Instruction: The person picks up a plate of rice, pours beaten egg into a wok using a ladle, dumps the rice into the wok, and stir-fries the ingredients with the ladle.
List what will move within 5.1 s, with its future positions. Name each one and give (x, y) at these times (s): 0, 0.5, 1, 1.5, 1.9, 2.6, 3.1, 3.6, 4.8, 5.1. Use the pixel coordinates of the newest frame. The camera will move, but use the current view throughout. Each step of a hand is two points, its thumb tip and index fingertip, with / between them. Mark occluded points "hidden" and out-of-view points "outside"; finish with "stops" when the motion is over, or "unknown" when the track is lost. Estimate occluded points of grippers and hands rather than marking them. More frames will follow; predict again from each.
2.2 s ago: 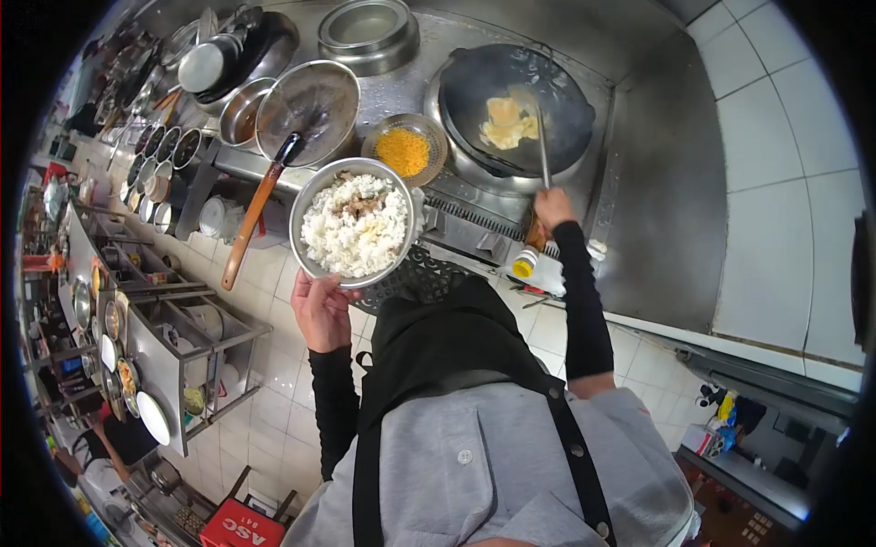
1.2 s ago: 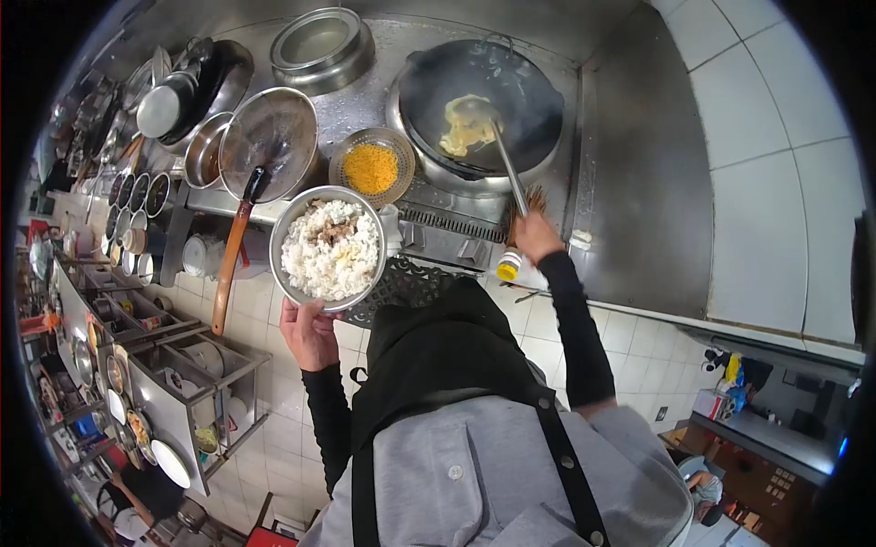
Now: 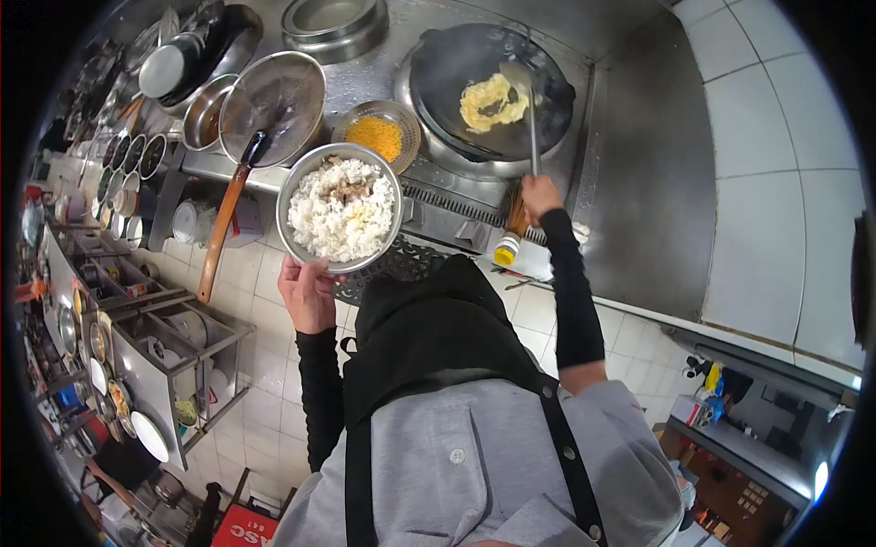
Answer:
steel rice bowl: (339, 208) (336, 209) (335, 209) (327, 209) (327, 207) (327, 208) (336, 204) (412, 130) (503, 31) (509, 54)
long steel ladle: (532, 130) (518, 135) (537, 133) (526, 154) (489, 149) (504, 161) (500, 134) (545, 143) (573, 139) (550, 131)
left hand: (318, 261)/(313, 248) (313, 260)/(309, 245) (312, 260)/(309, 242) (303, 260)/(299, 242) (300, 260)/(296, 239) (303, 264)/(297, 241) (306, 256)/(302, 232) (373, 148)/(370, 150) (488, 42)/(483, 37) (489, 52)/(479, 54)
right hand: (523, 180)/(526, 195) (524, 194)/(527, 201) (535, 184)/(542, 194) (535, 210)/(541, 219) (503, 207)/(509, 217) (522, 227)/(528, 233) (508, 195)/(512, 208) (530, 206)/(530, 216) (570, 208)/(575, 214) (549, 205)/(556, 214)

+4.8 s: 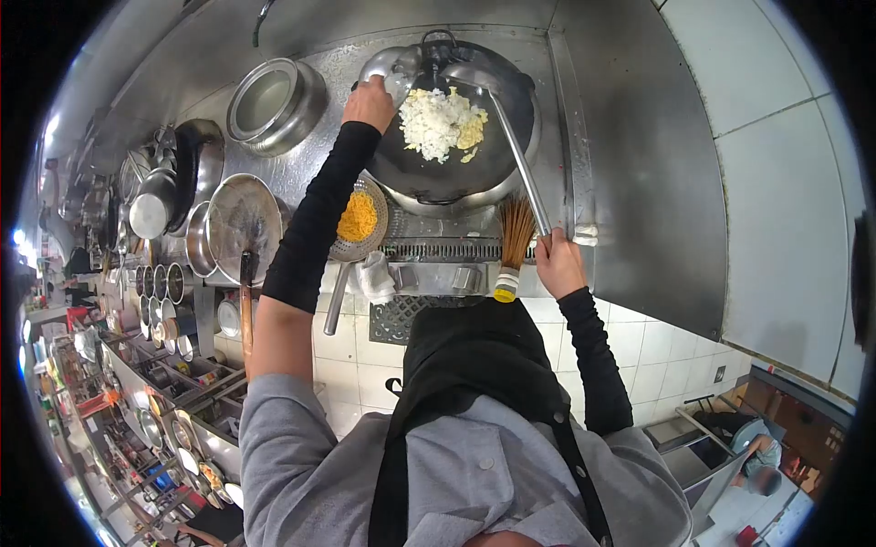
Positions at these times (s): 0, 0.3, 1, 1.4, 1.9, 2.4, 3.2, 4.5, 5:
steel rice bowl: (393, 71) (414, 94) (404, 46) (400, 96) (426, 79) (333, 109) (221, 433) hidden hidden
long steel ladle: (519, 157) (489, 160) (516, 183) (503, 161) (491, 171) (508, 165) (386, 185) (491, 160) (477, 171)
left hand: (382, 93)/(376, 89) (388, 103)/(382, 109) (388, 86)/(386, 81) (390, 108)/(384, 110) (407, 94)/(405, 92) (379, 104)/(371, 106) (221, 453)/(224, 452) (486, 293)/(487, 293) (487, 291)/(485, 290)
right hand: (539, 241)/(549, 244) (515, 246)/(528, 251) (544, 262)/(554, 262) (525, 255)/(533, 266) (508, 264)/(517, 279) (541, 258)/(548, 255) (415, 230)/(424, 209) (500, 214)/(505, 187) (496, 217)/(498, 189)

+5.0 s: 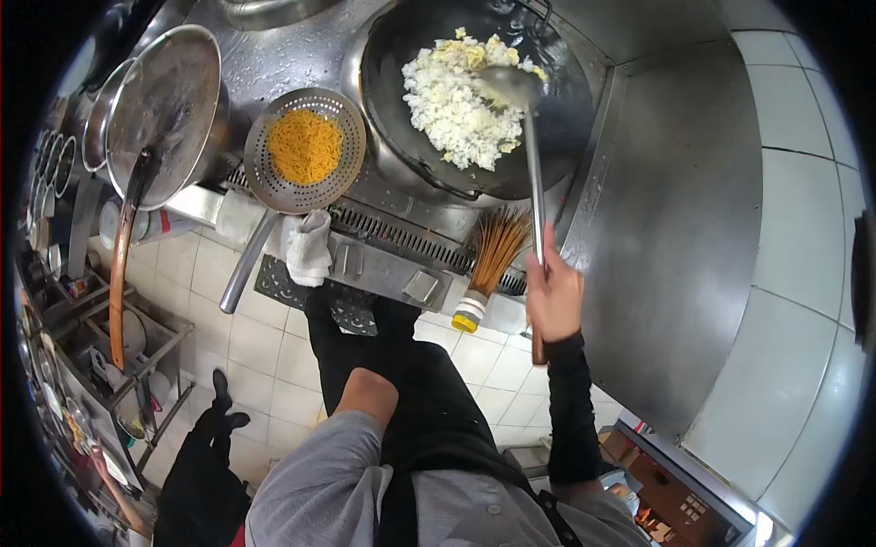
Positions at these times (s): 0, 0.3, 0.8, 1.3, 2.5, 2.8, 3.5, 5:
long steel ladle: (534, 185) (505, 174) (562, 324) (551, 316) (522, 313) (546, 183) (544, 166) (535, 223)
left hand: (420, 293)/(417, 289) (413, 344)/(414, 333) (489, 211)/(469, 211) (451, 297)/(460, 288) (455, 256)/(461, 245) (462, 244)/(469, 221) (359, 406)/(356, 384) outside
right hand: (530, 254)/(547, 220) (521, 249)/(534, 209) (563, 383)/(577, 341) (540, 397)/(556, 360) (531, 384)/(545, 348) (521, 240)/(533, 211) (522, 222)/(536, 193) (531, 305)/(543, 260)

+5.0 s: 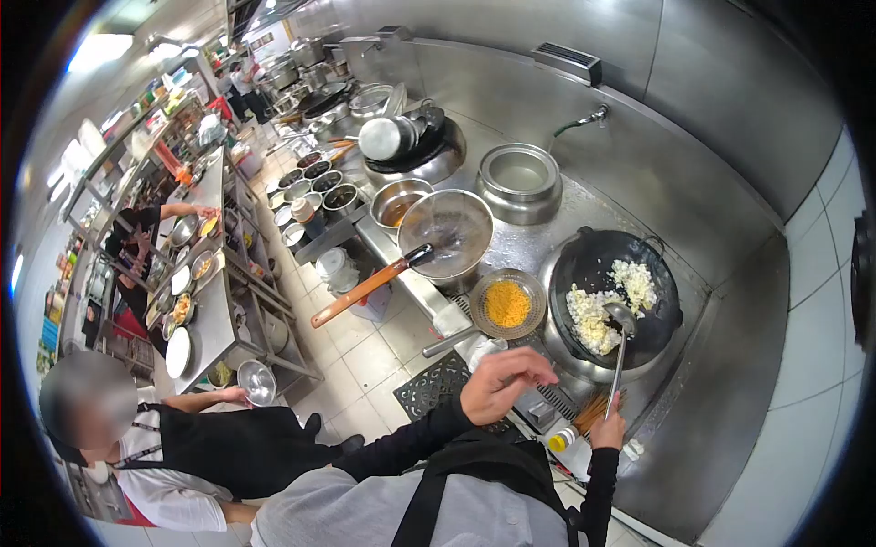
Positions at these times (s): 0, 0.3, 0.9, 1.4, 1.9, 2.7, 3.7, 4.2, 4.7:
long steel ladle: (617, 366) (619, 353) (620, 372) (610, 367) (615, 377) (639, 372) (629, 353) (643, 344) (644, 342)
black wok: (615, 297) (615, 297) (615, 297) (619, 299) (607, 323) (616, 302) stops
left hand: (522, 382)/(549, 378) (562, 459)/(600, 455) (600, 366)/(629, 352) (579, 360)/(582, 357) (551, 396)/(556, 395) (582, 359)/(584, 359) (496, 420)/(501, 427) (523, 433)/(527, 438) (520, 449)/(519, 456)
right hand: (604, 419)/(618, 391) (603, 407)/(618, 379) (602, 411)/(621, 388) (601, 418)/(615, 389) (593, 428)/(615, 402) (611, 423)/(631, 405) (607, 380)/(610, 376) (629, 368)/(635, 361) (626, 365)/(636, 358)

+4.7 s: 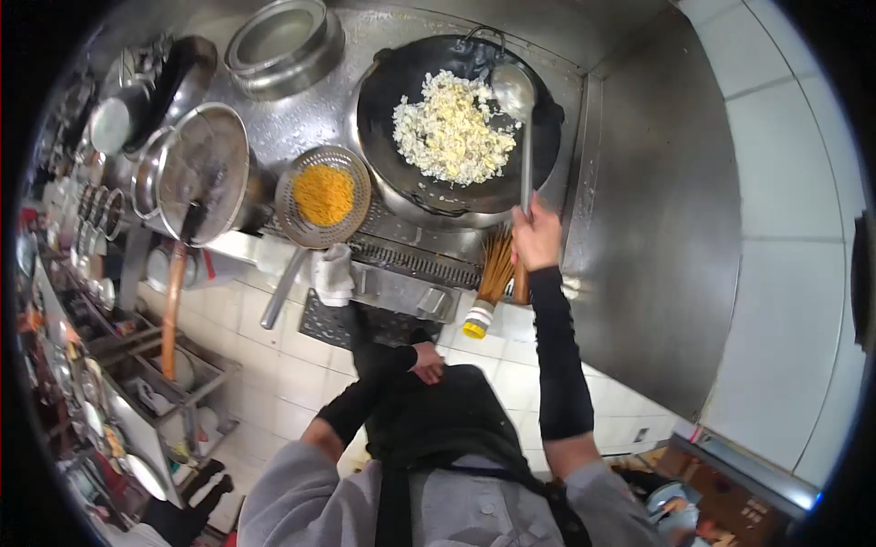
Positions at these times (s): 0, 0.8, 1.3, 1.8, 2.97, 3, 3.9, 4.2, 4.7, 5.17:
long steel ladle: (527, 171) (515, 255) (504, 296) (532, 228) (414, 151) (419, 153) (461, 161) (456, 159) (435, 145) (455, 162)
black wok: (458, 123) (458, 155) (461, 157) (458, 123) stops
squeeze bottle of dark sauce: (95, 269) (95, 269) (95, 269) (95, 269) (95, 269) (94, 267) (126, 77) (265, 17) (307, 5) (288, 16)
left hand: (439, 344)/(443, 350) (443, 293)/(442, 290) (451, 296)/(447, 296) (464, 233)/(461, 231) (105, 256)/(87, 285) (106, 253)/(88, 283) (134, 60)/(127, 55) (279, 2)/(262, 0) outside outside/(283, 3)
right hand: (515, 212)/(523, 194) (518, 339)/(532, 286) (523, 355)/(524, 303) (520, 321)/(538, 285) (415, 180)/(420, 190) (419, 184)/(424, 192) (447, 209)/(453, 199) (431, 212)/(449, 196) (397, 198)/(423, 188) (418, 220)/(445, 202)

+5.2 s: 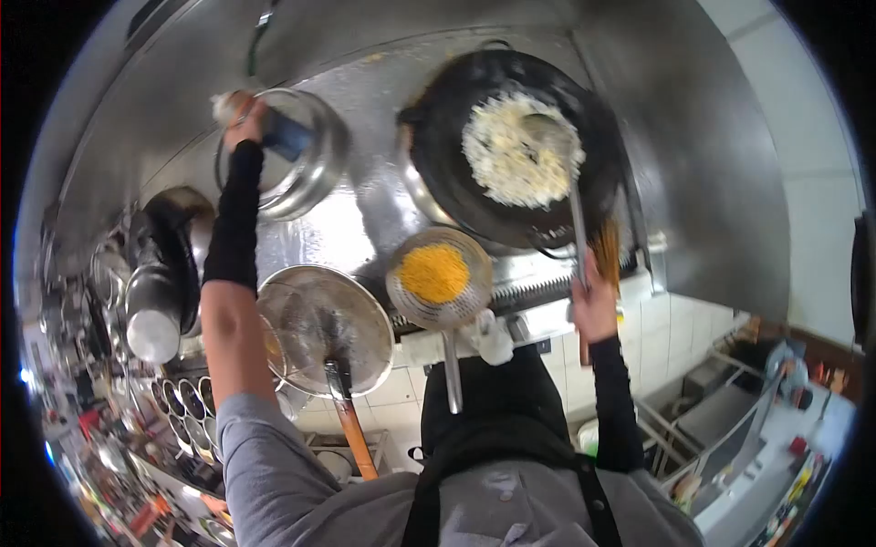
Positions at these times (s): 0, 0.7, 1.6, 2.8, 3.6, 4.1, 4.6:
long steel ladle: (578, 219) (628, 227) (616, 221) (592, 174) (550, 235) (608, 240) (658, 260)
squeeze bottle of dark sauce: (266, 124) (539, 290) (637, 315) (570, 326) (219, 458) (231, 458) hidden
left hand: (261, 103)/(247, 114) (566, 265)/(491, 238) (633, 330)/(626, 301) (592, 319)/(539, 288) (217, 440)/(217, 467) (238, 440)/(228, 462) (602, 275)/(592, 260)
right hand: (578, 285)/(586, 257) (632, 276)/(625, 255) (621, 251)/(617, 242) (607, 220)/(602, 191) (575, 285)/(573, 252) (602, 291)/(612, 263) (671, 313)/(674, 285)

